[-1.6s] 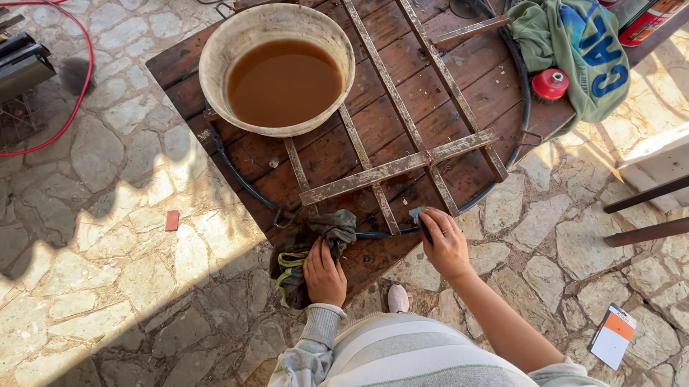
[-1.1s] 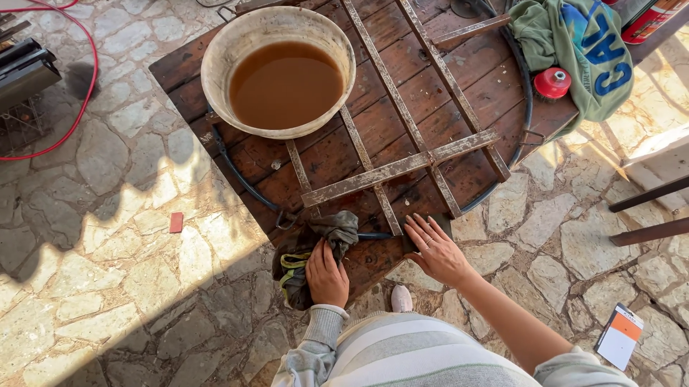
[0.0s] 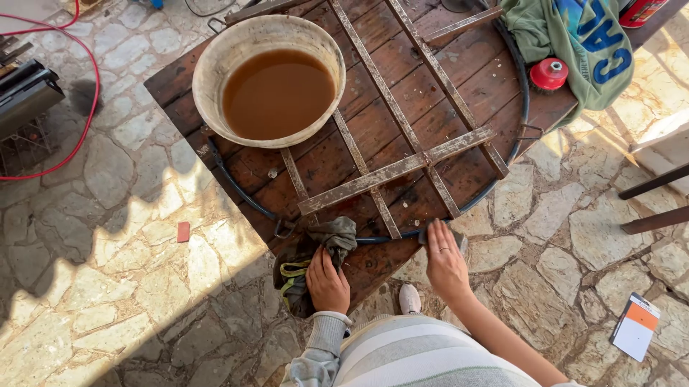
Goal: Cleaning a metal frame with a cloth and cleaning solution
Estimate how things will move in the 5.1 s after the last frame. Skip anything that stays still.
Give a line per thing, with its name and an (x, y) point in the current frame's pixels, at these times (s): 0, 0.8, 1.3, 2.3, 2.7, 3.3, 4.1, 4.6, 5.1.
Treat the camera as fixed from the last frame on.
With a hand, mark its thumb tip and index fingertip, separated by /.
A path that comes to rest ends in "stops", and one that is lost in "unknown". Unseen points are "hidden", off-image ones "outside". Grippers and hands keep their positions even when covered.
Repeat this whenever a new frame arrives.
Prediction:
dark olive rag with yellow-green trim: (318, 256) (318, 258) (319, 258) (317, 257) (317, 257) (409, 228) (406, 250) (365, 310) (334, 272)
black sandpaper sheet: (441, 239) (444, 238) (435, 240) (432, 244) (443, 240) (520, 229) (535, 227) (515, 214) (352, 145)
left hand: (339, 267)/(324, 248) (340, 267)/(327, 249) (339, 267)/(327, 249) (338, 267)/(325, 248) (338, 268)/(326, 249) (421, 241)/(434, 223) (445, 243)/(455, 230) (353, 320)/(338, 303) (336, 290)/(333, 259)
right hand: (432, 250)/(430, 227) (431, 248)/(431, 224) (426, 252)/(424, 226) (425, 256)/(418, 230) (432, 252)/(425, 228) (535, 213)/(519, 216) (549, 208)/(533, 211) (537, 197)/(520, 191) (361, 126)/(356, 128)

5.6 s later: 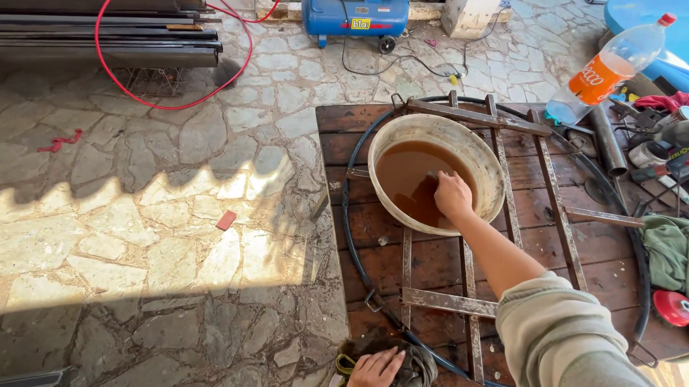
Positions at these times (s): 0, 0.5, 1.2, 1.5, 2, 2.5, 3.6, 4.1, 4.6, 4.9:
black sandpaper sheet: (428, 193) (445, 178) outside outside outside (586, 384) outside outside outside outside
left hand: (406, 369)/(405, 349) (402, 376)/(404, 349) (370, 381)/(384, 347) (379, 357)/(373, 338) (393, 358)/(387, 339) (393, 360)/(389, 339) (394, 358)/(392, 337) (391, 360)/(391, 339) (395, 359)/(394, 338) (397, 359)/(397, 339)
right hand: (446, 186)/(440, 179) (449, 171)/(444, 173) outside outside/(588, 385) outside outside/(561, 378) outside outside outside/(548, 383) outside/(569, 380)

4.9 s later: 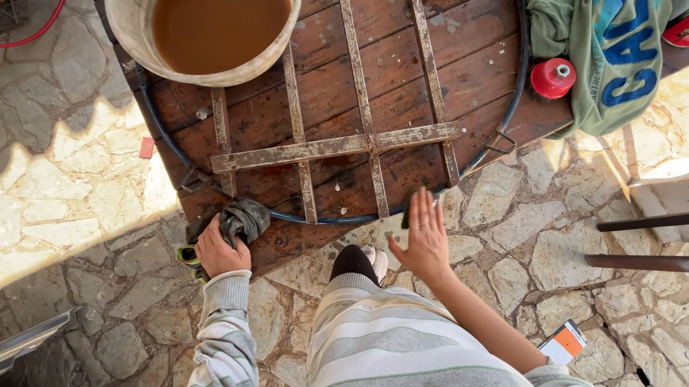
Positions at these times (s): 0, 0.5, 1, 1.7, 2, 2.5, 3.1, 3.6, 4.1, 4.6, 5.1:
black sandpaper sheet: (421, 209) (427, 204) (428, 206) (429, 206) (422, 213) (414, 214) (425, 208) (409, 201) (429, 193) (408, 215) (408, 220)
right hand: (386, 237)/(414, 195) (396, 230)/(420, 188) (395, 238)/(421, 195) (396, 233)/(422, 191) (379, 249)/(403, 202) (375, 253)/(397, 205) (393, 232)/(403, 193) (393, 219)/(398, 197) (418, 211)/(423, 193) (380, 237)/(387, 208) (406, 235)/(400, 206)

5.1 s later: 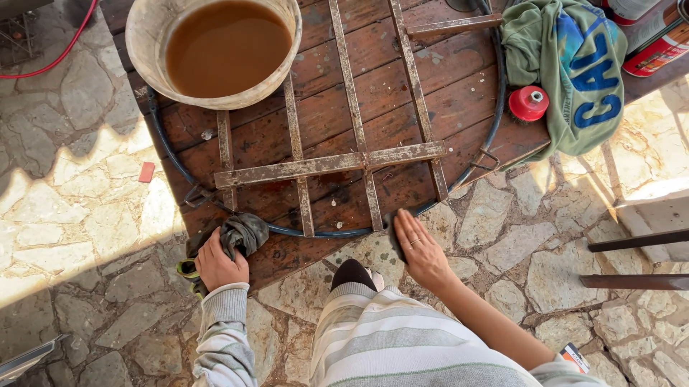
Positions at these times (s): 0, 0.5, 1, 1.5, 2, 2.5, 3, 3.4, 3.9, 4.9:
black sandpaper sheet: (403, 232) (401, 222) (410, 216) (410, 226) (402, 221) (407, 212) (413, 222) (405, 214) (405, 220) (415, 213)
right hand: (402, 248)/(396, 219) (399, 241)/(397, 206) (420, 244)/(409, 198) (425, 249)/(406, 210) (418, 249)/(399, 204) (423, 235)/(403, 195) (432, 246)/(410, 204) (423, 236)/(403, 194) (420, 238)/(404, 206) (426, 233)/(412, 195)

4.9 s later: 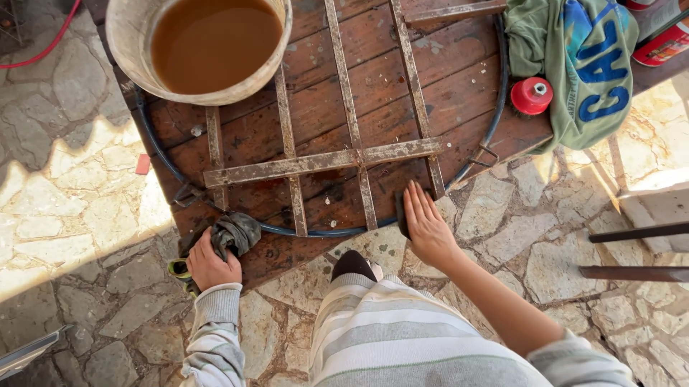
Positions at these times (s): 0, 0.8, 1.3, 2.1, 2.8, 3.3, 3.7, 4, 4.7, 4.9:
black sandpaper sheet: (410, 212) (397, 223) (405, 212) (408, 220) (410, 218) (399, 217) (406, 219) (395, 219) (404, 216) (404, 216)
right hand: (422, 232)/(407, 194) (411, 247)/(387, 209) (418, 233)/(399, 192) (418, 247)/(399, 208) (417, 239)/(400, 202) (409, 244)/(388, 203) (422, 246)/(394, 207) (400, 247)/(381, 206) (396, 242)/(395, 201) (402, 240)/(393, 202)

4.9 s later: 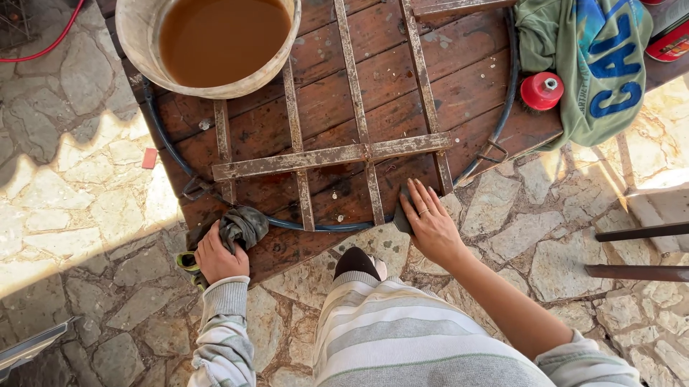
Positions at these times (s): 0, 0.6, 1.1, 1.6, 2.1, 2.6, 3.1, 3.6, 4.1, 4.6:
black sandpaper sheet: (412, 211) (436, 216) (425, 214) (408, 221) (403, 219) (403, 216) (421, 210) (413, 218) (406, 209) (415, 206)
right hand: (410, 235)/(402, 196) (447, 201)/(445, 209) (413, 233)/(419, 206) (386, 248)/(391, 215) (383, 245)/(384, 213) (382, 240)/(382, 210) (403, 233)/(408, 203) (398, 245)/(404, 215) (389, 231)/(396, 202) (401, 228)/(407, 199)

